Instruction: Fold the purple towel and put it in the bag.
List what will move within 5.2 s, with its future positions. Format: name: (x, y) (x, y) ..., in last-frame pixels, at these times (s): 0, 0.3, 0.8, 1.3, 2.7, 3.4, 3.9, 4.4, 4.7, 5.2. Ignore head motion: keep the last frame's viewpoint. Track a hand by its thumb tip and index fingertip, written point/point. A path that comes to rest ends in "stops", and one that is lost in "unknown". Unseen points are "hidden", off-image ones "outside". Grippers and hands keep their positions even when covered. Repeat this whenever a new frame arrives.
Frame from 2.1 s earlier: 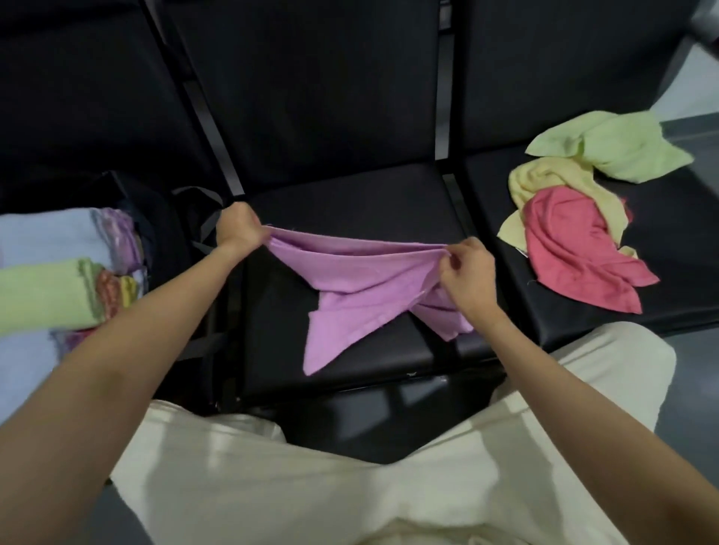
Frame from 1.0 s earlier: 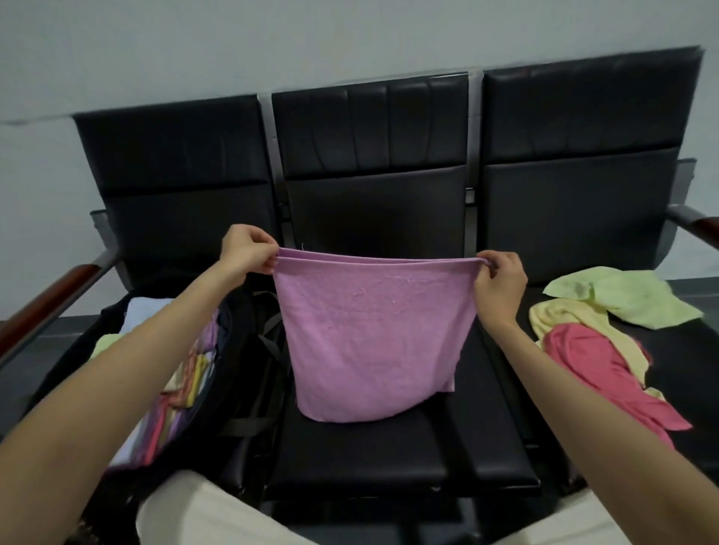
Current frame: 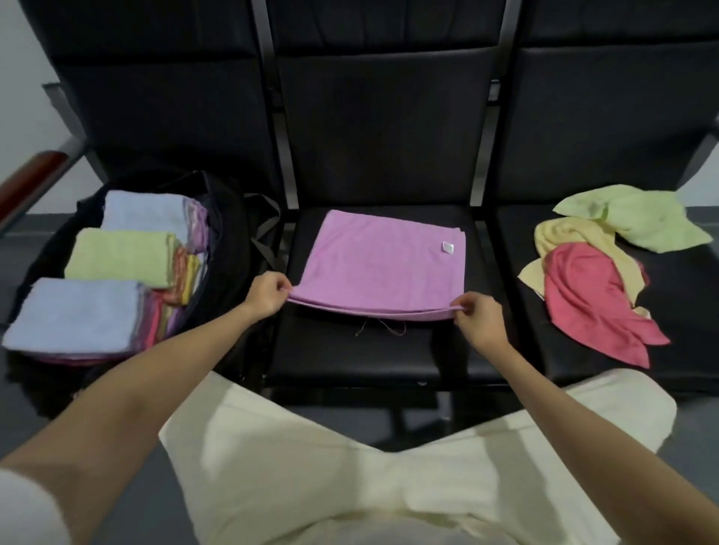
purple towel: (384, 265) (377, 288) (372, 286) (372, 284) (360, 297) (357, 294) (358, 295) (354, 313) stops
left hand: (280, 292)/(288, 293) (272, 334)/(280, 337) (395, 359)/(393, 338) (427, 344)/(424, 340) (321, 347)/(310, 344) (292, 362)/(311, 346) (300, 358)/(314, 345) (316, 324)/(312, 313) (317, 323)/(305, 320) (312, 360)/(322, 334)
right hand: (461, 312)/(452, 306) (452, 354)/(441, 346) (448, 352)/(444, 339) (471, 295)/(468, 297) (356, 220)/(355, 224) (362, 329)/(366, 329) (377, 374)/(373, 366) (390, 320)/(391, 324) (387, 315)/(392, 319) (384, 368)/(375, 338)

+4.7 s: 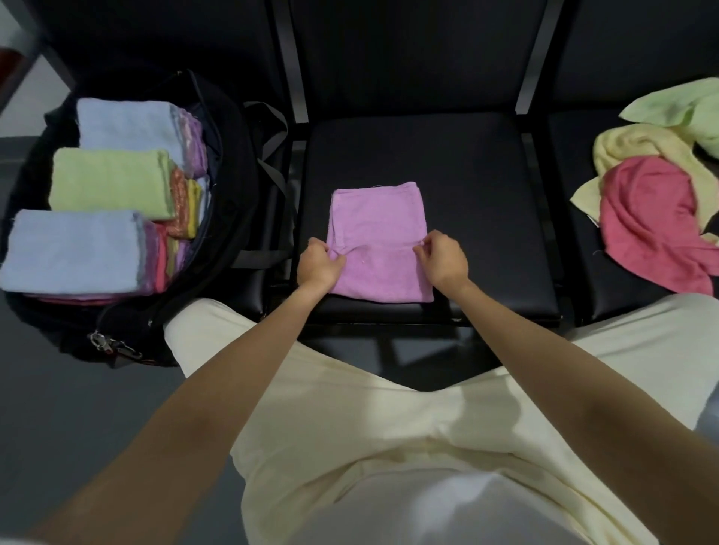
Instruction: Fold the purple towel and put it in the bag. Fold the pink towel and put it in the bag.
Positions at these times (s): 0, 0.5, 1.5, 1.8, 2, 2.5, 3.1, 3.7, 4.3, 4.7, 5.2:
purple towel: (380, 244) (378, 242) (376, 263) (373, 265) (366, 266) (223, 142) (139, 124) (117, 121) stops
left hand: (340, 255)/(327, 252) (338, 296)/(347, 267) (331, 246)/(316, 236) (352, 261)/(328, 276) (342, 260)/(322, 267) (152, 125)/(136, 118) (76, 104)/(67, 100) (167, 112)/(127, 67) (461, 128)/(461, 77) (584, 192)/(607, 157) (653, 200)/(664, 158)
right hand: (419, 246)/(425, 250) (417, 304)/(406, 272) (415, 239)/(426, 221) (410, 255)/(422, 254) (404, 249)/(408, 247) (259, 147)/(266, 148) (157, 114)/(161, 104) (247, 131)/(242, 85) (539, 166)/(563, 125) (650, 247)/(668, 220) (657, 249)/(658, 238)

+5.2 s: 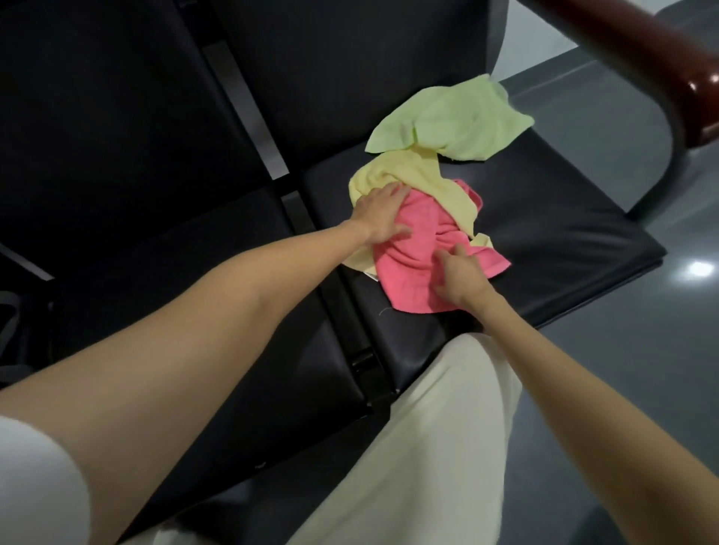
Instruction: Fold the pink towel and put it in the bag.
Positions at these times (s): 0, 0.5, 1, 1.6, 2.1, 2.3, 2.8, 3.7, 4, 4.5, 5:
pink towel: (427, 249) (442, 199) (370, 162) (243, 310) (213, 379) (213, 380) (173, 390) (207, 401) (218, 388) (228, 371) (207, 373)
left hand: (412, 233)/(405, 187) (449, 157)/(442, 162) (351, 84)/(358, 82) (126, 263)/(135, 255) (103, 389)/(97, 375) (153, 389)/(145, 389) (62, 358)/(45, 367) (74, 437)/(73, 440) (73, 422)/(83, 417) (104, 420)/(99, 421) (46, 421)/(42, 422)
right hand: (439, 277)/(439, 262) (453, 234)/(461, 229) (415, 231)/(419, 228) (294, 344)/(293, 333) (205, 416)/(212, 411) (190, 428)/(196, 422) (201, 411)/(223, 413) (250, 348)/(253, 345) (272, 299)/(278, 295) (268, 287)/(285, 273) (259, 277)/(274, 271)

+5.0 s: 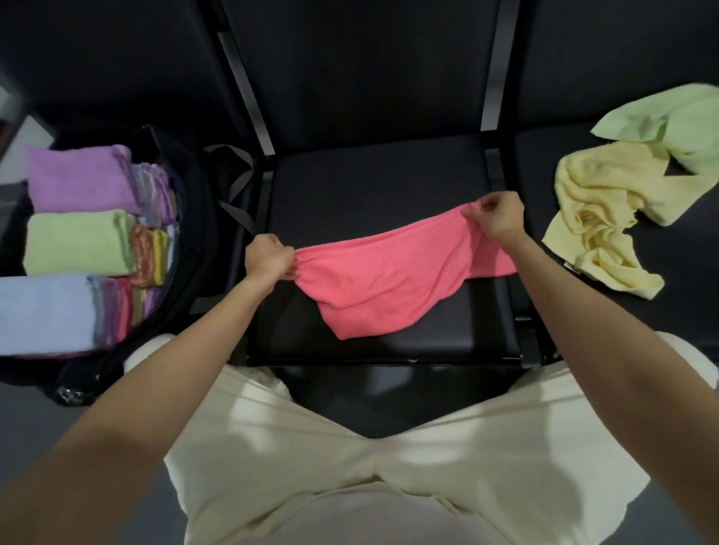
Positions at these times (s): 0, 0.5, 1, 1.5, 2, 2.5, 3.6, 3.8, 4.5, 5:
pink towel: (393, 272) (350, 196) (319, 149) (343, 155) (354, 131) (360, 253) (362, 247) (361, 246) (367, 263) (335, 265)
left hand: (282, 256)/(285, 255) (187, 122)/(184, 122) (61, 2)/outside (153, 13)/(177, 24) (210, 102)/(228, 101) (253, 308)/(260, 314) (425, 325)/(424, 322) (418, 323)/(413, 321) (411, 340)/(396, 340) (301, 325)/(287, 323)
right hand: (464, 211)/(475, 211) (486, 103)/(486, 108) outside/(488, 1) (495, 12)/(498, 13) (507, 104)/(509, 103) (440, 319)/(453, 319) (471, 228)/(471, 238) (459, 195)/(470, 201) (455, 191)/(470, 193) (347, 169)/(350, 169)

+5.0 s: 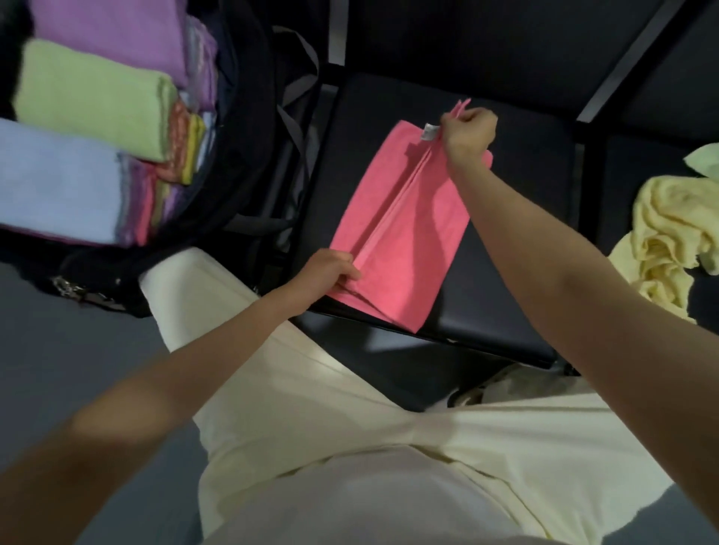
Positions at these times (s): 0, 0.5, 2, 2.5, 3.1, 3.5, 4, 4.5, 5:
pink towel: (407, 225) (399, 227) (401, 231) (401, 230) (394, 266) (393, 264) (367, 224) (147, 68) (120, 93)
left hand: (353, 279)/(345, 276) (319, 276)/(307, 268) (365, 247)/(346, 234) (344, 287)/(360, 256) (350, 245)/(353, 248) (370, 260)/(348, 238) (333, 221)/(316, 209) (51, 40)/(14, 23) (26, 64)/outside
right hand: (444, 117)/(454, 120) (399, 164)/(402, 164) (442, 261)/(453, 261) (437, 309)/(430, 266) (449, 267)/(452, 269) (443, 276)/(462, 276) (407, 234)/(424, 235) (170, 74)/(197, 72) (131, 104)/(157, 92)

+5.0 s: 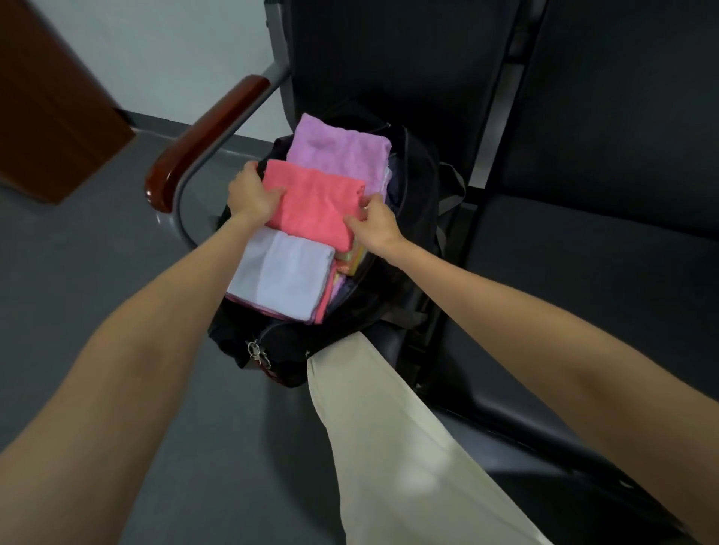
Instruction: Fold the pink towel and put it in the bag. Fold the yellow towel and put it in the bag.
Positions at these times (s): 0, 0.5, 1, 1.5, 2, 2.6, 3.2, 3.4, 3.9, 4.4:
pink towel: (312, 203) (288, 198) stops
yellow towel: outside outside outside outside outside (712, 347) (609, 349) (607, 348) (613, 347) (648, 363)
left hand: (283, 188)/(260, 172) (478, 218)/(482, 176) outside outside outside (658, 256)/(659, 255) (487, 283)/(483, 279) (484, 298)/(457, 258) (493, 313)/(499, 301) (618, 291)/(605, 302)
right hand: (348, 217)/(363, 208) (551, 261)/(587, 212) outside outside outside outside outside outside (702, 438)/(676, 402) (674, 422)/(674, 416)

